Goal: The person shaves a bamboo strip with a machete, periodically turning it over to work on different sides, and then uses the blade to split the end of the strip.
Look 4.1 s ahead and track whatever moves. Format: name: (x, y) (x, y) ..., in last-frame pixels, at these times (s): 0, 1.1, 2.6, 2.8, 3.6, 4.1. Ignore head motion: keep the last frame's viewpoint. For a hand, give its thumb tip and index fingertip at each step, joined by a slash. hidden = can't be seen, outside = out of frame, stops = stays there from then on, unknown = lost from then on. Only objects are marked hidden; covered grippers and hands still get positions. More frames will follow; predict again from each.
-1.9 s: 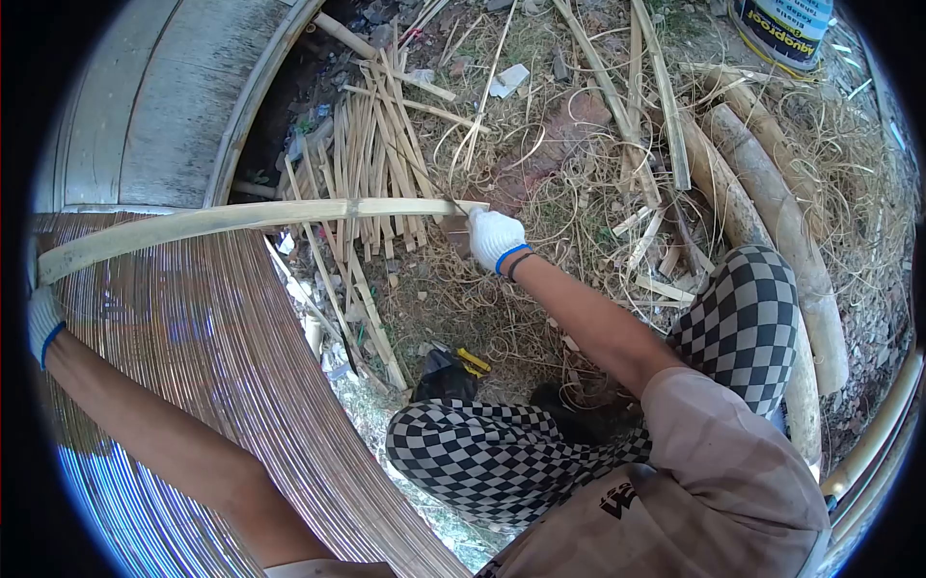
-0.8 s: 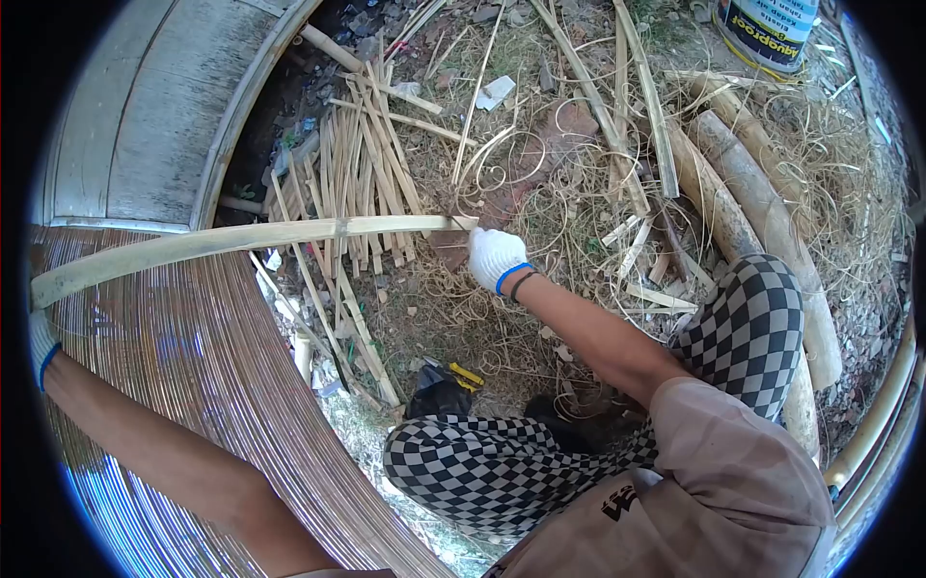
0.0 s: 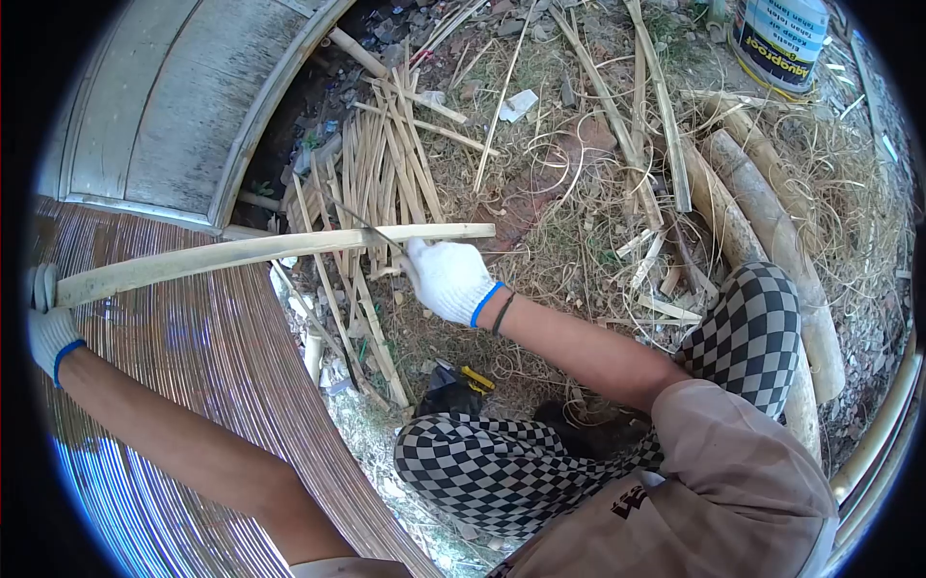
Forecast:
long bamboo strip: (275, 246) (277, 257) (272, 259) (242, 275) (257, 274) (264, 272)
machete with metal handle: (405, 256) (422, 243) (517, 265) (513, 260) (398, 261) (477, 258)
right hand: (413, 261)/(427, 256) (442, 262)/(444, 256) (513, 270)/(517, 268) (507, 269)/(514, 273) (421, 277)/(427, 270) (487, 270)/(493, 266)

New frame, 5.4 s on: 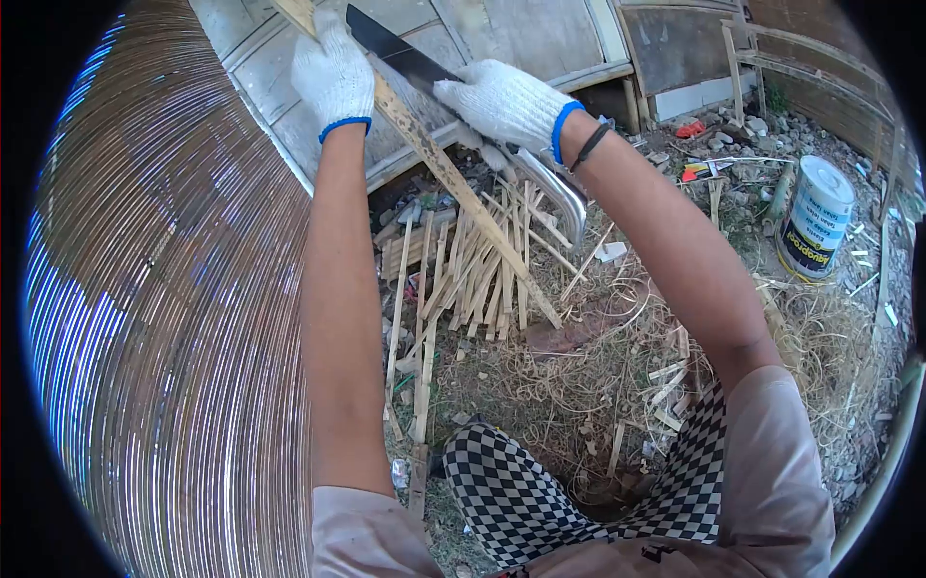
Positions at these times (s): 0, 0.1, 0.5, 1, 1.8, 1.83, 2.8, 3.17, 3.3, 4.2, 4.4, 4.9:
long bamboo strip: (422, 144) (429, 139) (434, 161) (430, 180) (445, 187) (444, 185) (434, 189) (424, 193) (431, 192) (403, 238) (399, 249) (408, 273)
machete with metal handle: (456, 90) (451, 81) (445, 114) (463, 154) (499, 193) (499, 192) (487, 212) (498, 225) (497, 234) (488, 269) (497, 278) (501, 294)
left hand: (330, 9)/(342, 41) (339, 2)/(347, 33) (322, 13)/(338, 33) (304, 28)/(318, 43) (315, 19)/(339, 34) (315, 17)/(342, 31) (308, 50)/(321, 50) (290, 53)/(286, 51) (287, 42)/(295, 54) (237, 107)/(250, 103) (215, 122)/(232, 113) (214, 142)/(228, 152)
right hand: (439, 95)/(460, 120) (421, 82)/(458, 103) (442, 134)/(444, 123) (430, 149)/(462, 162) (463, 188)/(491, 185) (466, 186)/(494, 187) (469, 214)/(485, 221) (489, 222)/(500, 230) (492, 240)/(501, 250) (491, 277)/(499, 277) (503, 297)/(509, 288) (503, 306)/(511, 302)

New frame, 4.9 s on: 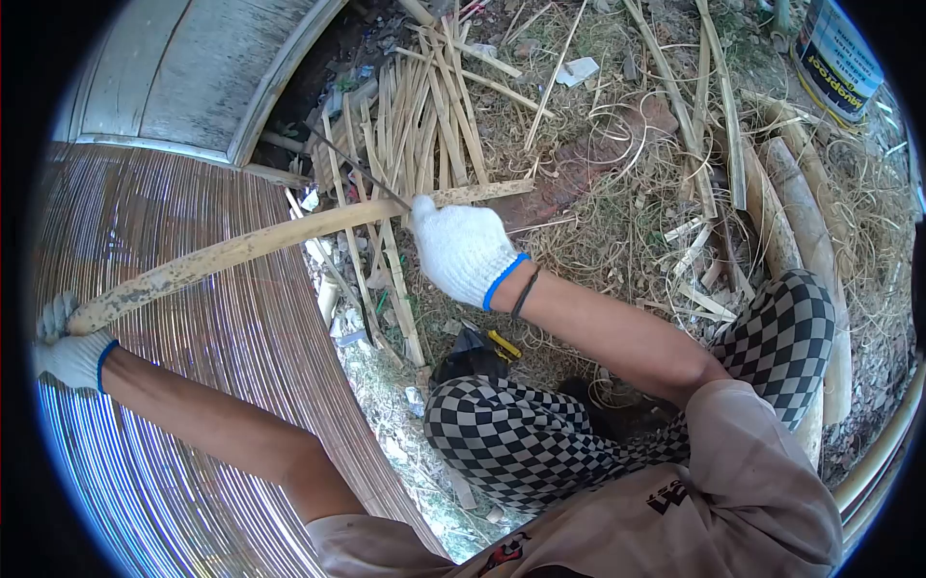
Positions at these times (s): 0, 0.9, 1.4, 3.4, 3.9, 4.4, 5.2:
long bamboo strip: (289, 233) (282, 232) (269, 193) hidden hidden (223, 158) (279, 189)
machete with metal handle: (412, 211) (434, 216) (591, 245) hidden hidden (473, 213) (505, 210)
right hand: (420, 230)/(432, 216) (444, 236)/(457, 223) (576, 255)/(582, 243) unknown

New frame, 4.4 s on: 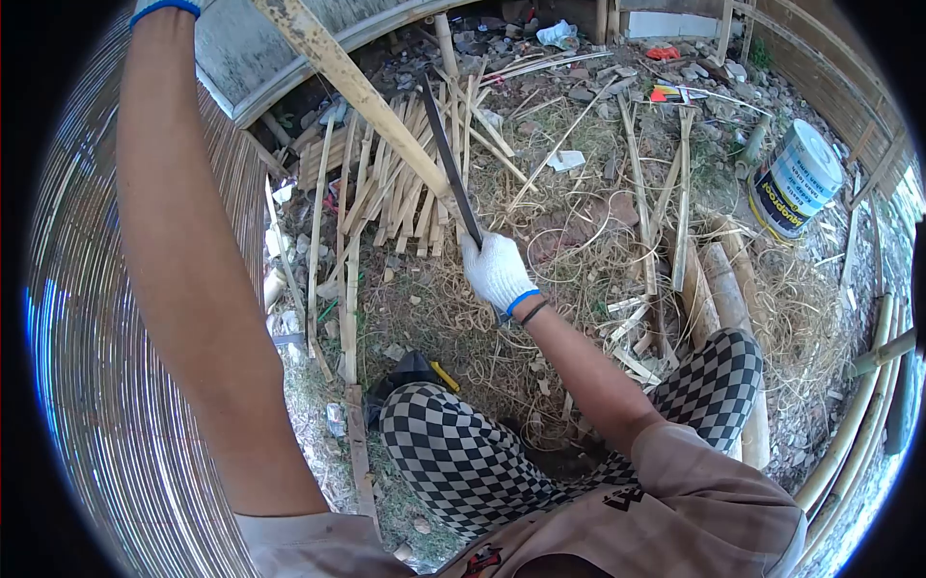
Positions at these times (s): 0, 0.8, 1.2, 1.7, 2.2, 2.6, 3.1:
long bamboo strip: (344, 75) (317, 146) (305, 168) (318, 163) (289, 79) (270, 11) outside
machete with metal handle: (476, 237) (487, 251) (471, 257) (507, 269) (514, 304) (484, 181) outside
right hand: (465, 240)/(475, 248) (475, 261)/(482, 274) (477, 263)/(483, 277) (506, 288)/(510, 291) (505, 307)/(508, 324) (480, 194)/(486, 200) outside

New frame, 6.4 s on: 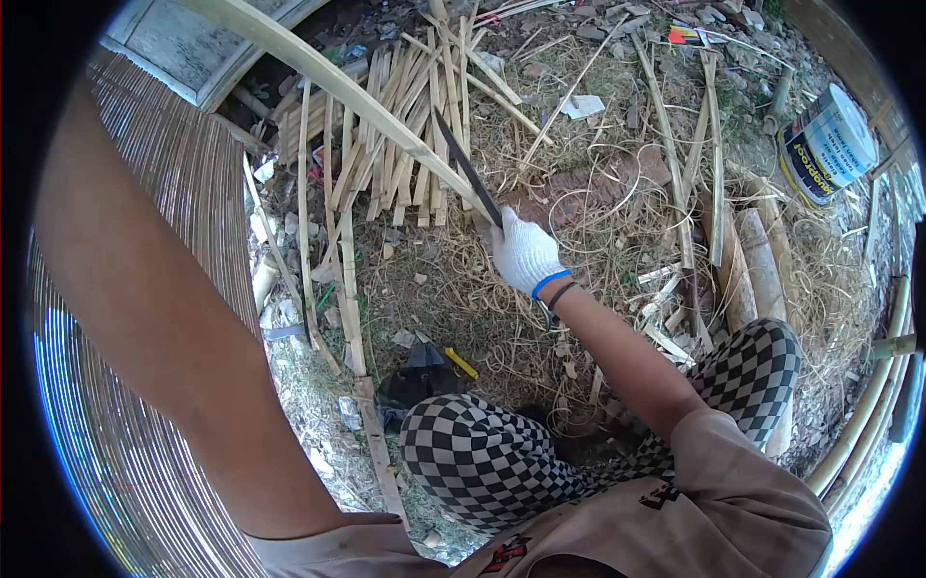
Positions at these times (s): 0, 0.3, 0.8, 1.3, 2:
long bamboo strip: (330, 79) (332, 83) (266, 62) (142, 65) (638, 111)
machete with metal handle: (495, 220) (514, 239) (538, 259) (567, 294) (567, 294)
right hand: (495, 231)/(507, 229) (513, 255)/(521, 250) (536, 271)/(547, 260) (695, 220)/(691, 214) (798, 131)/(769, 124)

